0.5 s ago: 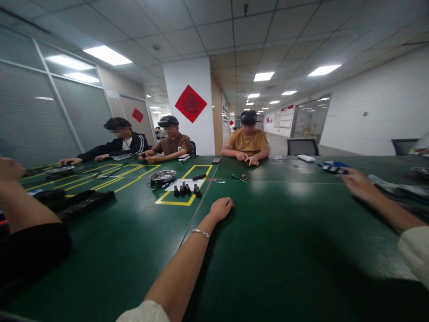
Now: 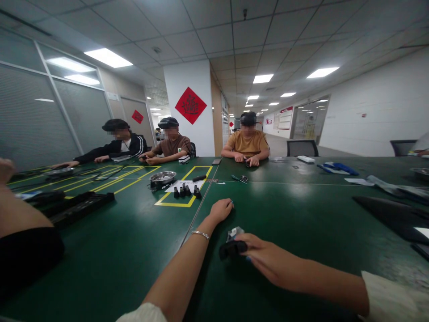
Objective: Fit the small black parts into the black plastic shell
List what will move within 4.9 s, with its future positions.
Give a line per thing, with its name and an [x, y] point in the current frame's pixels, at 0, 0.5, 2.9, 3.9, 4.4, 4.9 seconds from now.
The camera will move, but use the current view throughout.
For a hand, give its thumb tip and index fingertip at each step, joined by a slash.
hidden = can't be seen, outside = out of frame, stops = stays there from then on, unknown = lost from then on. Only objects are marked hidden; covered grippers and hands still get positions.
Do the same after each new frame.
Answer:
small black bracket with clear plastic bag: [233, 244] [223, 261] stops
flat black plastic shell: [394, 217] [394, 217] [394, 217] [394, 217] [362, 191] [354, 184]
right hand: [253, 261]/[236, 258] [251, 286]/[232, 281] unknown

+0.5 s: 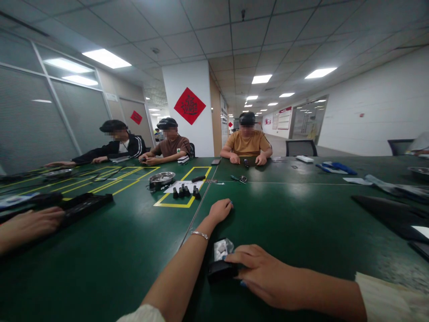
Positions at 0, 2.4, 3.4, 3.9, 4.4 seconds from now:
flat black plastic shell: [393, 216] [393, 216] [393, 216] [361, 191] [352, 184]

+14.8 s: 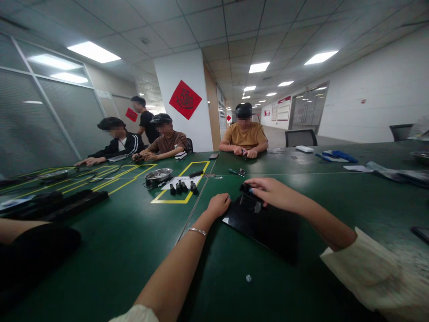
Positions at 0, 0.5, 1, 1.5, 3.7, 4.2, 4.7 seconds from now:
small black bracket with clear plastic bag: [249, 194] [259, 195] [261, 197] [257, 198] hidden hidden hidden
flat black plastic shell: [265, 224] [265, 224] [265, 224] [265, 224] hidden [270, 207] [272, 206]
right hand: [252, 192]/[242, 187] [260, 193]/[253, 186] [263, 195]/[253, 192] [259, 200]/[253, 197] unknown

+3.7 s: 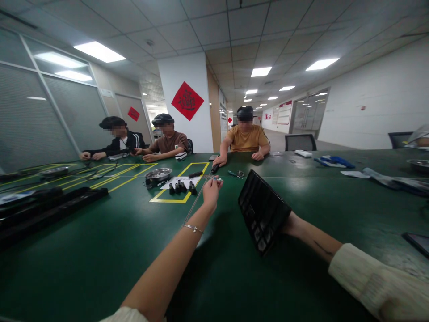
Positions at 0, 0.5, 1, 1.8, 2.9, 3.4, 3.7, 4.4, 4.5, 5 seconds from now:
left hand: [216, 179]/[219, 177] [242, 193]/[242, 206] [248, 202]/[247, 206] [249, 203]/[248, 205] [249, 202]/[247, 210] [248, 201]/[246, 213] [248, 202]/[246, 214] [249, 201]/[243, 218] [249, 201]/[243, 217] [248, 204]/[246, 214]

